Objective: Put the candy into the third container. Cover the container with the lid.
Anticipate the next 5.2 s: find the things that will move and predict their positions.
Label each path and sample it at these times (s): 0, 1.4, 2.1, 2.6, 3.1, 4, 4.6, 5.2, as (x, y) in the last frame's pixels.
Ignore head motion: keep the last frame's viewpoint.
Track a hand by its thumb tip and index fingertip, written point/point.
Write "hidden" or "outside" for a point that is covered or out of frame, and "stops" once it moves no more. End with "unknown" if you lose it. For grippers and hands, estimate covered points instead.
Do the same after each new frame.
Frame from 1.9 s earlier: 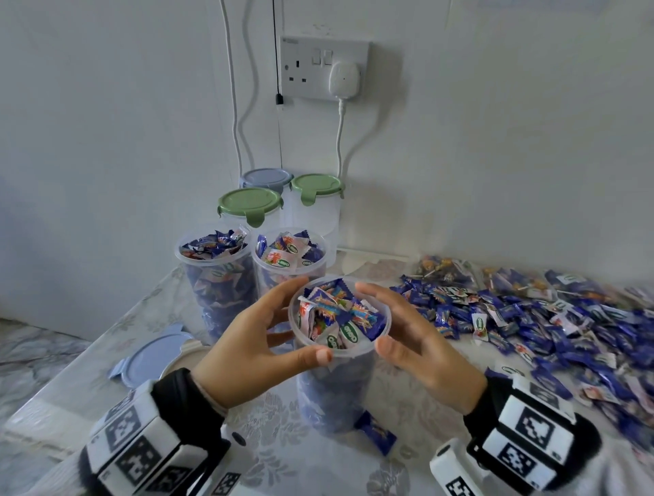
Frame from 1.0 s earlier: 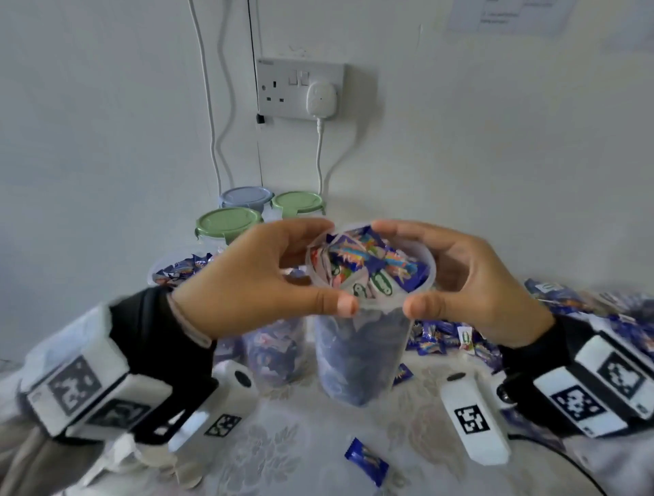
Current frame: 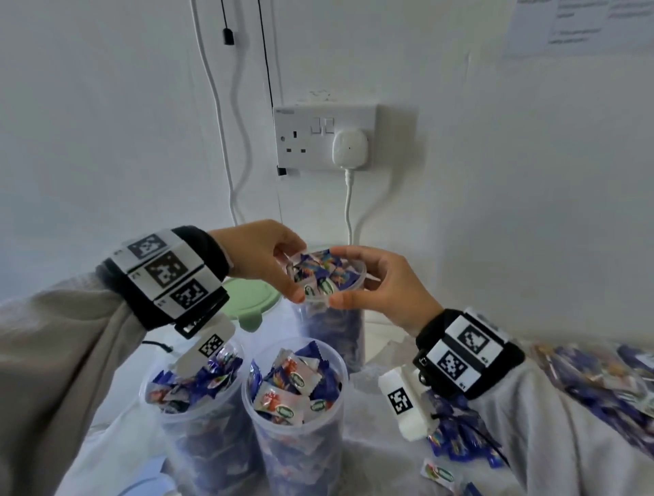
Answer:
clear container full of candy: (330, 309) (318, 330) (316, 326) (316, 324) (310, 325) stops
clear plastic container: (255, 335) (255, 335) (255, 335) (255, 335) (255, 335) (268, 321) outside outside
green clip lid: (246, 296) (246, 296) (246, 296) (246, 296) (246, 296) (262, 216) (626, 411) outside
left hand: (303, 298)/(307, 252) (296, 332)/(300, 283) (299, 333)/(296, 284) (300, 325)/(300, 277) (261, 311)/(248, 268) (292, 257)/(270, 177) outside/(541, 254) outside
right hand: (330, 304)/(331, 254) (322, 331)/(325, 297) (329, 322)/(326, 295) (328, 324)/(325, 296) (329, 320)/(323, 294) (359, 277)/(354, 226) (609, 293)/(572, 230) outside/(397, 479)

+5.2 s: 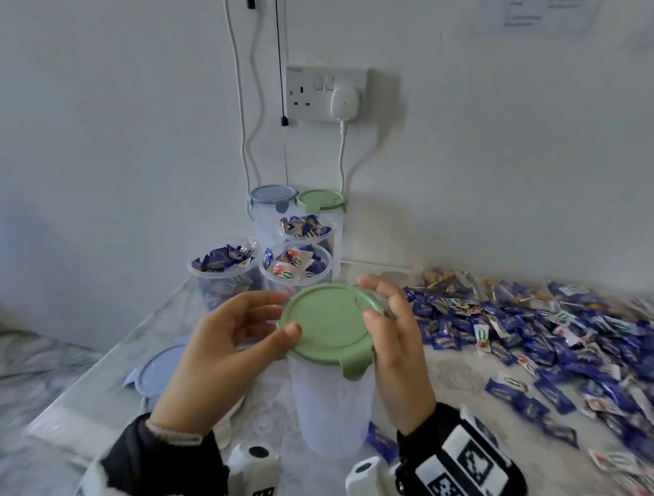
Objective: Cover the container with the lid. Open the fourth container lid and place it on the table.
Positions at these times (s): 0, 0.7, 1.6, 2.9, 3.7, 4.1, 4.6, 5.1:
clear plastic container: (333, 389) (315, 412) (307, 418) (289, 438) (289, 438) (297, 399) (351, 375) (381, 367)
green clip lid: (333, 323) (322, 344) (312, 359) (306, 349) (238, 389) (241, 394) stops
left hand: (296, 345)/(291, 303) (290, 361)/(273, 299) (274, 370)/(289, 321) (270, 385)/(269, 333) (230, 399)/(228, 377) (268, 417)/(265, 337) (364, 391)/(337, 346) (387, 366)/(353, 314)
right hand: (366, 317)/(355, 289) (352, 311)/(334, 304) (370, 314)/(359, 302) (386, 308)/(332, 302) (347, 347)/(321, 337) (357, 376)/(335, 317) (385, 357)/(372, 308) (435, 339)/(409, 292)

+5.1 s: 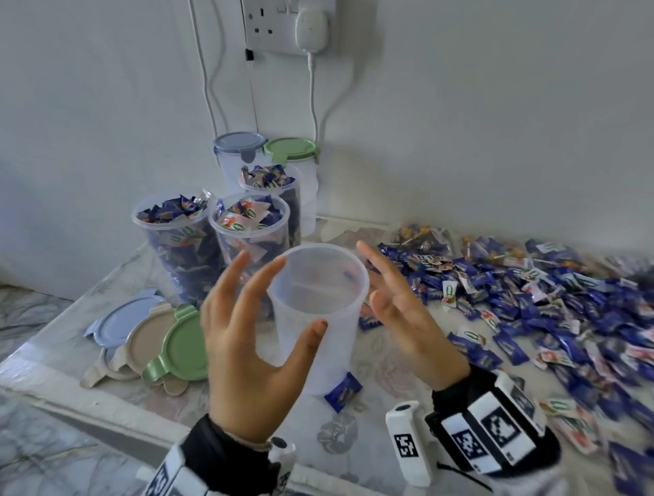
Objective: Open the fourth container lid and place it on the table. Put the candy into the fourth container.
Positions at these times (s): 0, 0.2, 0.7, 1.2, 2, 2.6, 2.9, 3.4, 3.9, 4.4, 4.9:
handful of wrapped candies: hidden hidden (427, 265) (437, 268) (439, 237) (353, 201) (331, 280) hidden hidden hidden hidden
handful of wrapped candies: hidden hidden (608, 296) (593, 298) (599, 273) (491, 247) (455, 244) (376, 207) hidden hidden hidden
left hand: (319, 319)/(288, 266) (392, 327)/(391, 316) (459, 284)/(427, 257) (465, 287)/(428, 262) (444, 242)/(437, 244) (364, 204)/(363, 222) (386, 282)/(340, 283) (369, 307)/(289, 244) (369, 308)/(298, 248) (375, 305)/(287, 245) (500, 323)/(489, 289)
right hand: (371, 292)/(358, 245) (436, 284)/(417, 253) (587, 300)/(603, 276) (568, 306)/(574, 286) (581, 272)/(576, 257) (477, 251)/(465, 235) (439, 247)/(428, 239) (337, 204)/(334, 211) (315, 265)/(266, 274) (393, 257)/(300, 263) (535, 291)/(503, 281)

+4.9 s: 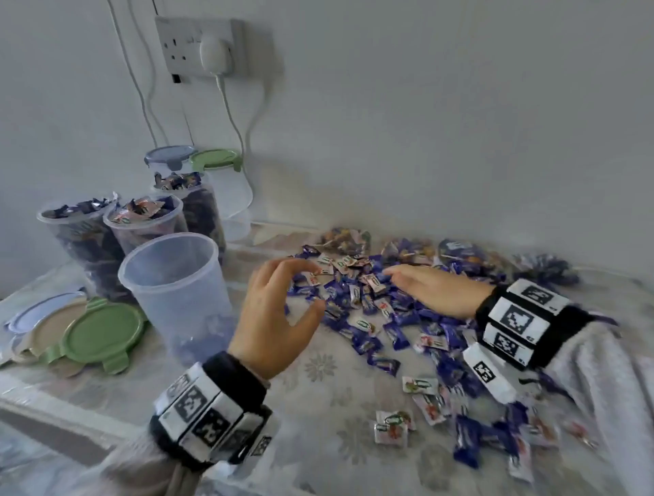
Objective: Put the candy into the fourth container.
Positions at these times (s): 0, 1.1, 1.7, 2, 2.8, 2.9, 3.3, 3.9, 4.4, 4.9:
handful of wrapped candies: hidden (429, 324) (399, 263) (325, 175) (175, 250) (187, 329) hidden hidden hidden hidden
handful of wrapped candies: hidden (483, 352) (484, 309) (433, 276) (334, 261) (323, 253) (186, 211) (154, 240) (185, 329) hidden
left hand: (324, 296)/(318, 267) (453, 360)/(435, 312) (404, 267)/(397, 263) (318, 179)/(327, 181) (170, 243)/(176, 249) (164, 252)/(179, 233) (177, 276)/(146, 223) (180, 280)/(142, 235) (189, 276)/(138, 230) (358, 320)/(355, 289)
right hand: (390, 275)/(379, 270) (474, 375)/(469, 328) (468, 311)/(469, 305) (413, 279)/(417, 274) (308, 264)/(311, 258) (293, 254)/(296, 249) (149, 209)/(156, 200) (126, 188)/(126, 215) (195, 204)/(181, 228) (426, 304)/(417, 291)

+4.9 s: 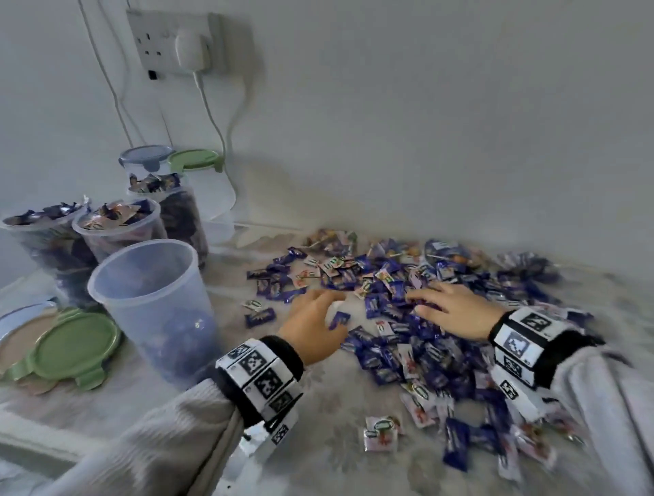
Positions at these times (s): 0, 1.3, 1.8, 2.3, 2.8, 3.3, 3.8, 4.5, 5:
handful of wrapped candies: hidden (410, 343) (365, 261) (153, 214) (154, 316) hidden hidden hidden hidden
handful of wrapped candies: hidden (458, 373) (434, 308) (346, 276) (303, 257) (165, 173) (109, 209) (135, 294) hidden
left hand: (346, 324)/(343, 293) (410, 356)/(412, 337) (374, 262)/(362, 272) (163, 211)/(142, 225) (158, 263)/(182, 237) (121, 282)/(127, 227) (107, 293)/(108, 232) (131, 295)/(124, 223) (358, 349)/(355, 313)
right hand: (413, 306)/(404, 293) (447, 386)/(434, 345) (417, 312)/(413, 293) (331, 280)/(329, 256) (282, 259)/(284, 246) (156, 171)/(171, 181) (100, 204)/(112, 214) (168, 235)/(169, 244) (416, 327)/(421, 302)

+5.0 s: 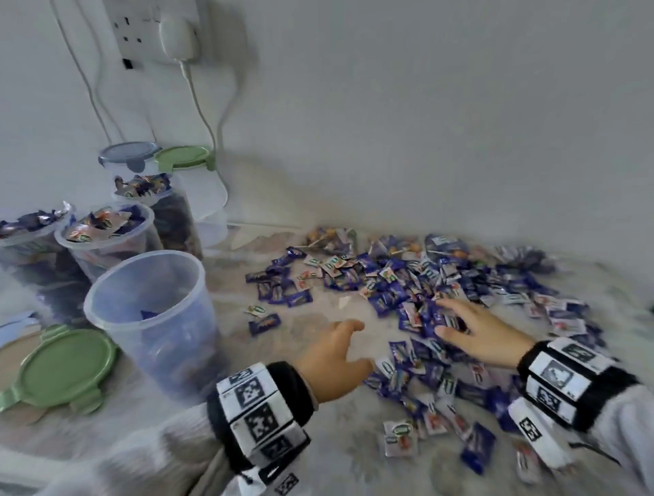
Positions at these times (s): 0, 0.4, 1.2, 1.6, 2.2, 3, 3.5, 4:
handful of wrapped candies: hidden hidden (449, 380) (445, 370) (437, 333) (165, 237) (147, 343) hidden
handful of wrapped candies: hidden hidden (529, 422) (518, 406) (512, 350) (368, 274) (227, 222) (166, 223)
left hand: (376, 356)/(368, 318) (460, 393)/(432, 317) (492, 456)/(479, 372) (482, 429)/(465, 355) (439, 335)/(428, 326) (191, 238)/(178, 239) (150, 317)/(150, 240) (114, 340)/(124, 247)
right hand: (429, 329)/(430, 301) (503, 403)/(477, 359) (545, 478)/(501, 368) (513, 444)/(488, 365) (505, 354)/(501, 337) (355, 282)/(347, 271) (212, 233)/(218, 238) (113, 217)/(141, 225)

